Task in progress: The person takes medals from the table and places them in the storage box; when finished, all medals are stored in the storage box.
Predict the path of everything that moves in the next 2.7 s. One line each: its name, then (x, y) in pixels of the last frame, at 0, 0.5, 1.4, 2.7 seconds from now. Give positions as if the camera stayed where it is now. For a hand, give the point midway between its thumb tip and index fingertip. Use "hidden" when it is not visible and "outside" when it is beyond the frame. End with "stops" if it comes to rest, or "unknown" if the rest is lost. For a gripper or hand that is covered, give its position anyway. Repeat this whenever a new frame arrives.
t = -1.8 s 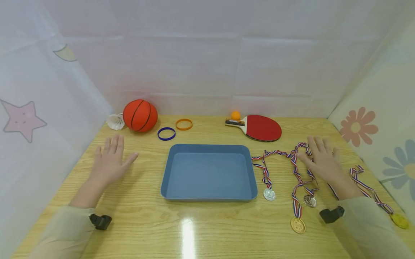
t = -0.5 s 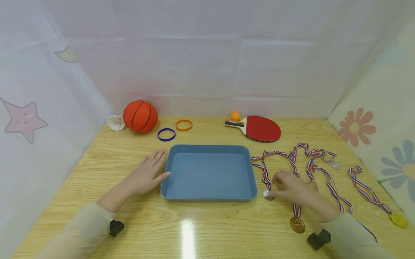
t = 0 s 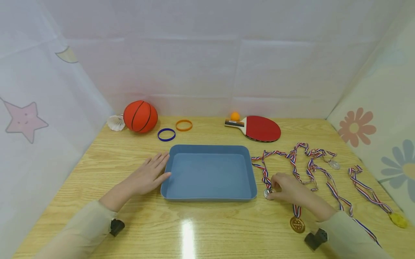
silver medal with striped ribbon: (268, 194) (268, 194) (277, 174) (308, 113)
right hand: (265, 193) (265, 192) (270, 169) (308, 107)

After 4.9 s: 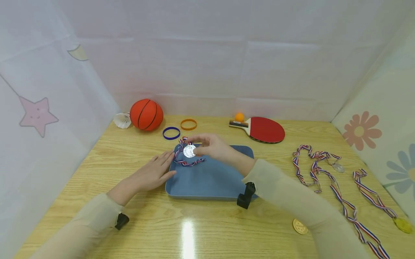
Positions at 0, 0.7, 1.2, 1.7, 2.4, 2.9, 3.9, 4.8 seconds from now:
silver medal with striped ribbon: (189, 150) (187, 189) (179, 190) stops
right hand: (183, 146) (180, 184) (174, 185) (174, 185) (185, 180) (231, 174) (292, 195) (289, 205)

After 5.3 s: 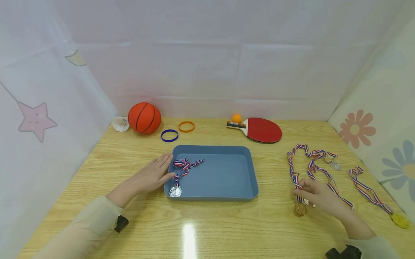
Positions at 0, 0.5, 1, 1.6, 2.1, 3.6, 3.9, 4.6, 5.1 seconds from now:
bronze-gold medal with striped ribbon: (300, 209) (294, 185) (291, 171) (295, 155) (277, 143) (194, 187) (191, 191) stops
right hand: (292, 192) (296, 174) (296, 163) (293, 140) (270, 125) (186, 169) (185, 172) (183, 177) (183, 178)

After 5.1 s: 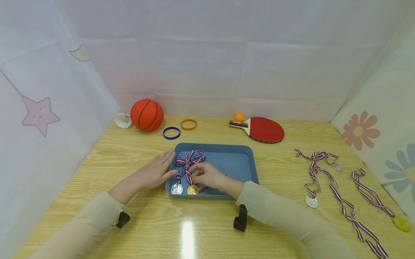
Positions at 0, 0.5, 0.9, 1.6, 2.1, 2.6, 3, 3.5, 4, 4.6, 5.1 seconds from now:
silver medal with striped ribbon: (312, 201) (312, 201) (312, 201) (312, 201) (312, 201) (312, 201) (312, 201) (312, 201) (313, 202) (313, 200) (313, 184)
right hand: (185, 176) (186, 180) (183, 182) (185, 186) (191, 179) (239, 161) (283, 169) (305, 196) (308, 200) (309, 201) unknown

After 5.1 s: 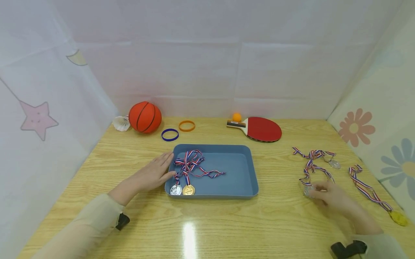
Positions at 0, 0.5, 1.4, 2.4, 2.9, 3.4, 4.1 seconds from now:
silver medal with striped ribbon: (311, 182) (311, 164) (322, 132) (315, 130) (300, 137) (285, 134) (263, 130)
dull silver medal with striped ribbon: (335, 165) (327, 166) (310, 168) (302, 166) stops

